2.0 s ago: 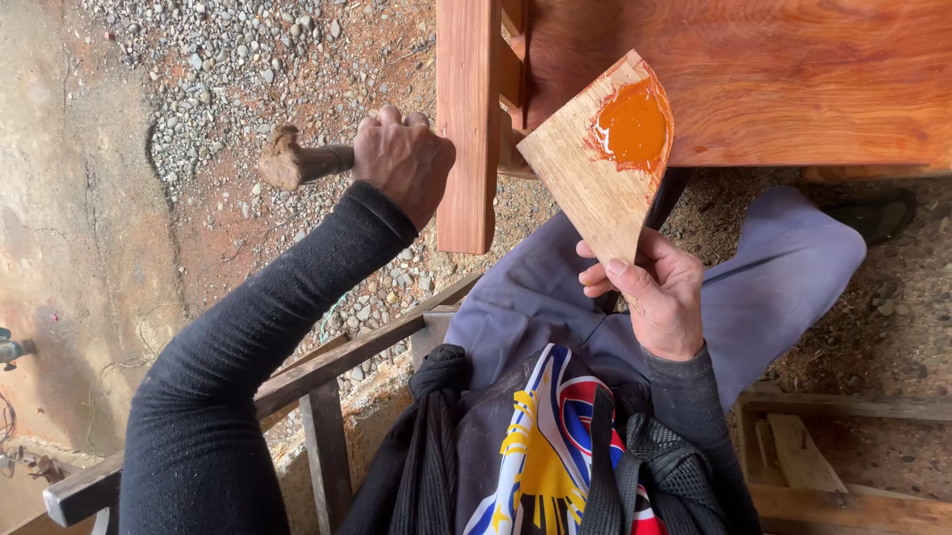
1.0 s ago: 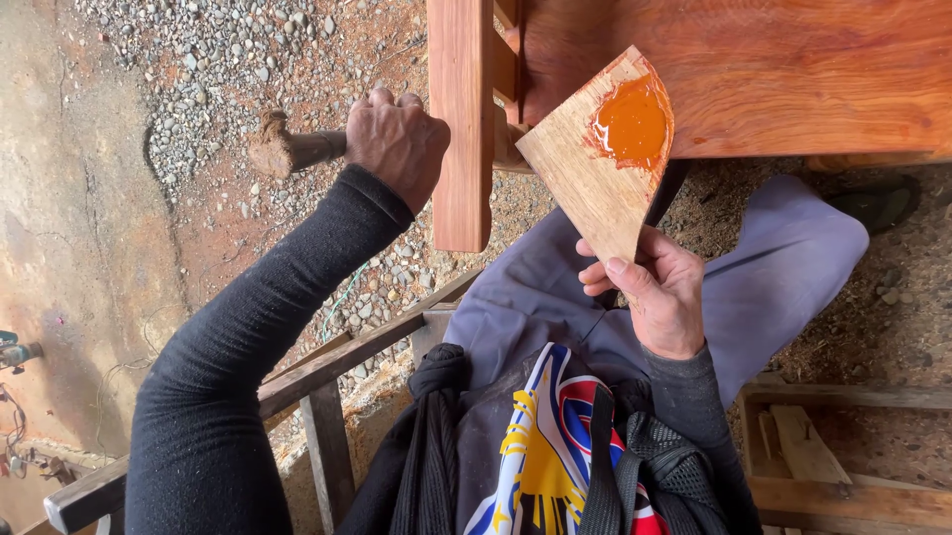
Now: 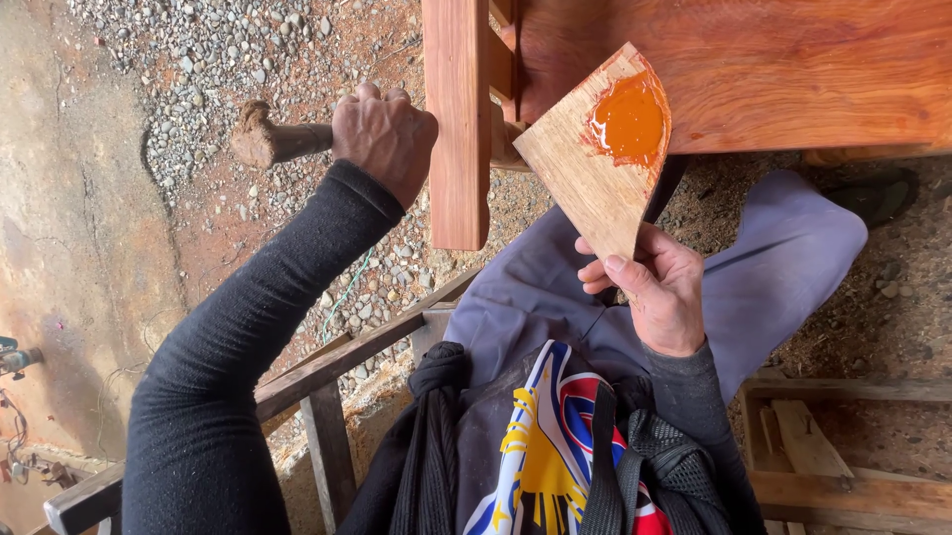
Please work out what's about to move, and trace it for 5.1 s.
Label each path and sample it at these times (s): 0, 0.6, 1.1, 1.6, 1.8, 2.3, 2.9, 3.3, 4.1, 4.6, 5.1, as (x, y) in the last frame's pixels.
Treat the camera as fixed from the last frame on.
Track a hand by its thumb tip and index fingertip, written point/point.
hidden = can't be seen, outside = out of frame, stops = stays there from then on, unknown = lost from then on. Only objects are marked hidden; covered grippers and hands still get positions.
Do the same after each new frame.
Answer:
chisel with worn dark handle: (309, 138) (313, 148) (315, 131) (324, 151) (312, 147) (312, 126) (265, 114) (285, 103) (314, 81) (324, 78) (326, 76)
wooden scrap palette with orange filler: (602, 147) (603, 147) (607, 148) (609, 147) (609, 148) (610, 148) (609, 158) (625, 174) (629, 183) (624, 181) (620, 181)
left hand: (416, 125)/(397, 141) (414, 136)/(395, 157) (419, 121)/(400, 138) (422, 146)/(405, 162) (414, 137)/(395, 159) (409, 115)/(394, 138) (363, 118)/(375, 125) (384, 115)/(402, 113) (392, 118)/(413, 115) (399, 119)/(418, 115) (404, 119)/(421, 114)
right hand: (615, 257)/(601, 232) (615, 257)/(601, 233) (618, 258)/(604, 234) (619, 258)/(605, 234) (619, 258)/(605, 235) (621, 257)/(606, 233) (623, 267)/(609, 242) (638, 284)/(623, 249) (641, 295)/(627, 258) (636, 295)/(623, 258) (632, 295)/(620, 259)

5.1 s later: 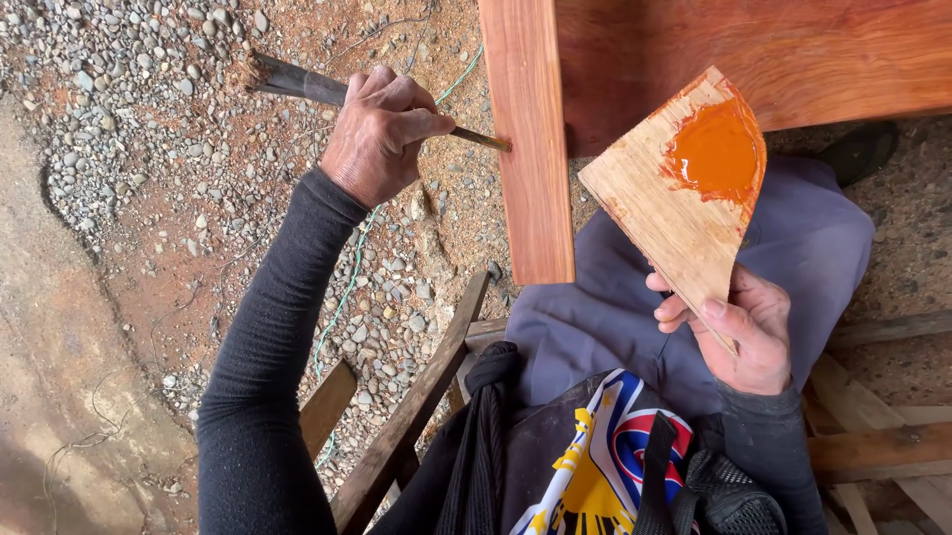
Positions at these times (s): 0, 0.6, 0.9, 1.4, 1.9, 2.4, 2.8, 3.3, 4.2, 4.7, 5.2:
chisel with worn dark handle: (330, 92) (332, 87) (325, 80) (294, 119) (385, 161) (435, 145) (451, 151) (460, 166) (342, 131) (350, 172) (363, 170)
wooden scrap palette with orange filler: (681, 184) (679, 185) (679, 184) (677, 187) (653, 185) (644, 192) (643, 192) (647, 188) (655, 178) (684, 178) (678, 180)
left hand: (424, 132)/(448, 127) (420, 132)/(447, 123) (417, 121)/(441, 117) (403, 132)/(435, 120) (535, 175)/(528, 165) (579, 191)/(566, 187) (580, 197)/(568, 188) (593, 210)/(579, 203) (527, 131)/(541, 125) (454, 153)/(486, 132) (446, 172)/(491, 141)
right hand: (715, 304)/(684, 263) (711, 304)/(683, 261) (711, 305)/(683, 264) (706, 305)/(678, 264) (681, 301)/(658, 264) (657, 301)/(640, 268) (647, 297)/(632, 271) (646, 293)/(633, 274) (679, 288)/(658, 261) (710, 287)/(684, 252) (706, 288)/(679, 254)

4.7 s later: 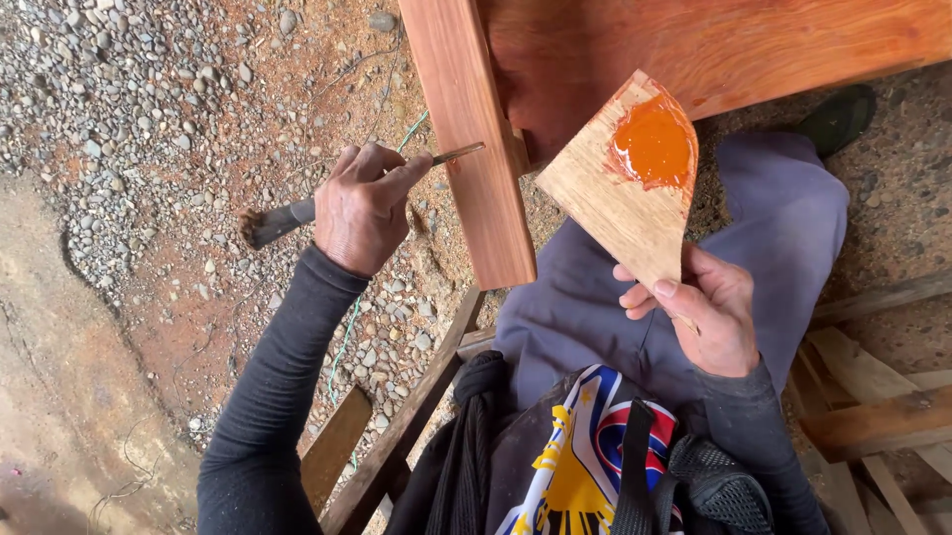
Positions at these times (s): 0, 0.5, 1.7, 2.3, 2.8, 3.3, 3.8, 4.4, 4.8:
chisel with worn dark handle: (303, 213) (318, 209) (325, 247) (268, 144) (323, 19) (453, 127) (449, 118) (310, 46) (459, 186)
left hand: (403, 182)/(428, 160) (401, 200)/(436, 166) (405, 210)/(438, 183) (369, 153)/(416, 143) (413, 113)/(433, 121) (415, 113)/(434, 117) (404, 103)/(438, 105) (422, 119)/(429, 120) (425, 216)/(442, 191)

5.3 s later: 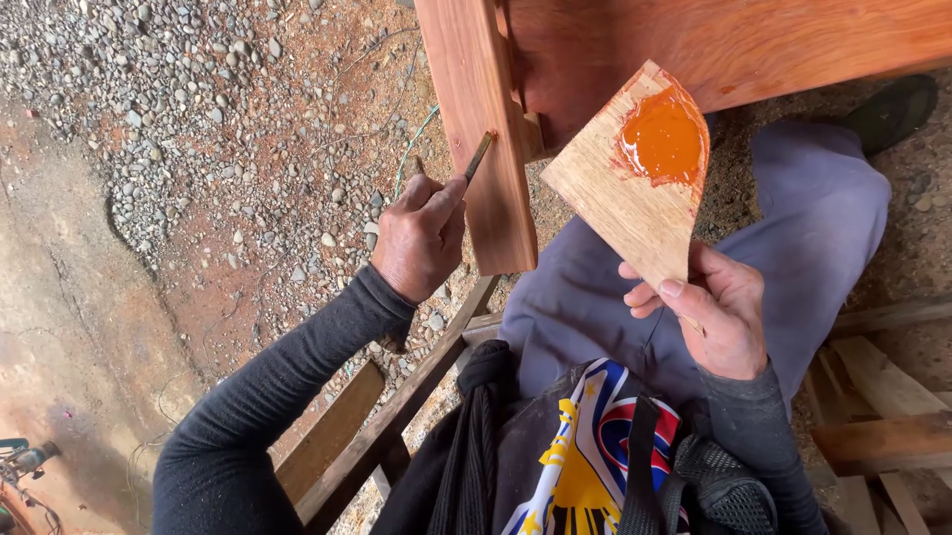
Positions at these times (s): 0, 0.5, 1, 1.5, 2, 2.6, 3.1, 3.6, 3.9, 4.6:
chisel with worn dark handle: (474, 165) (478, 163) (478, 168) (466, 139) (321, 104) (329, 102) (325, 79) (325, 53) (337, 42) (306, 66)
left hand: (457, 207)/(463, 180) (461, 209)/(469, 181) (459, 214)/(470, 186) (422, 160)/(448, 140) (400, 133)/(441, 120) (404, 130)/(443, 120) (408, 109)/(437, 107) (414, 110)/(444, 109) (418, 112)/(449, 112) (412, 112)/(450, 104)

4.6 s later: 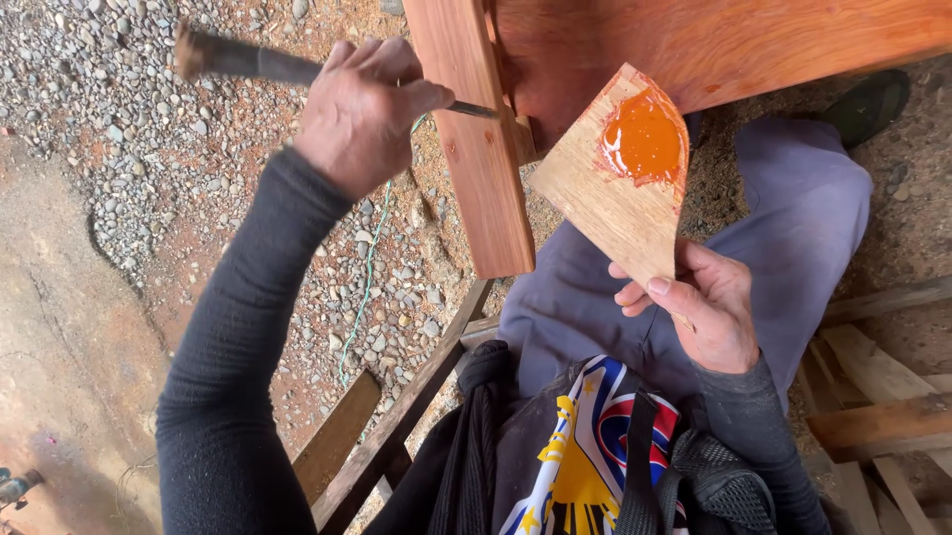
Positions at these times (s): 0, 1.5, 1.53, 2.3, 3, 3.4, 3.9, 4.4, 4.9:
chisel with worn dark handle: (297, 70) (316, 125) (321, 119) (312, 125) (353, 137) (334, 149) (226, 150) (262, 159) (265, 162)
wooden scrap palette with orange filler: (620, 171) (518, 180) (520, 182) (529, 125) (546, 119) (543, 117) (566, 118) (557, 134) (552, 135)
left hand: (404, 115)/(442, 106) (430, 148)/(422, 165) (432, 146)/(424, 168) (460, 150)/(444, 154) (493, 169)/(477, 169) (490, 175)/(475, 179) (340, 138)/(376, 120) (362, 150)/(382, 126) (362, 140)/(381, 126)
right hand: (658, 280)/(636, 248) (548, 211)/(522, 198) (548, 212)/(522, 197) (555, 216)/(537, 210) (562, 224)/(548, 212) (561, 224)/(552, 215) (610, 219)/(591, 201) (605, 229)/(586, 210) (600, 231)/(582, 210)

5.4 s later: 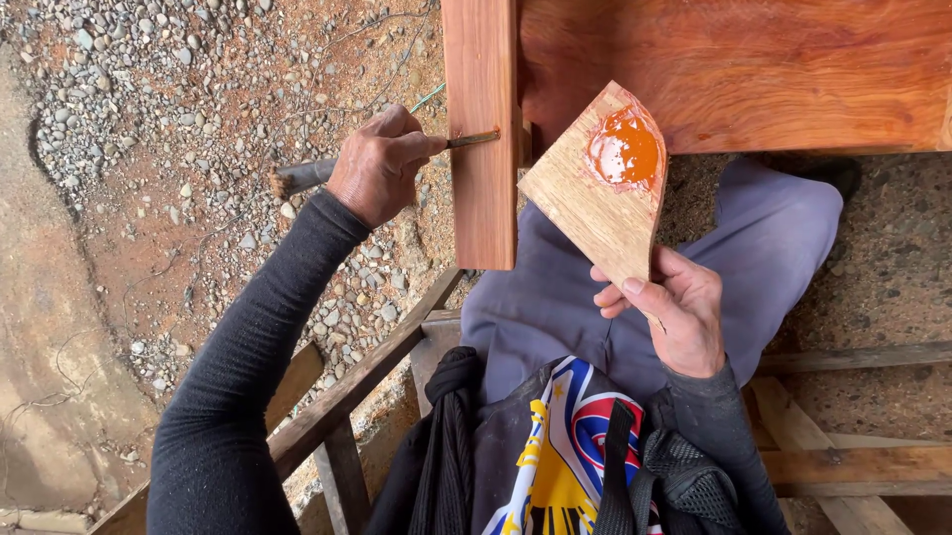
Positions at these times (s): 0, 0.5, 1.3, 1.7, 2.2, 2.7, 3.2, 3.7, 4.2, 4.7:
chisel with worn dark handle: (323, 172) (312, 180) (302, 22) (466, 92) (475, 100) (472, 100) (475, 93) (469, 83) (348, 65) (391, 36)
left hand: (420, 149)/(441, 145) (413, 166)/(436, 152) (396, 86)/(433, 88) (418, 65)/(453, 78) (434, 77)/(458, 82) (433, 68)/(457, 78) (444, 59)/(454, 70) (447, 35)/(444, 49) (461, 118)/(442, 139) (479, 106)/(464, 114)

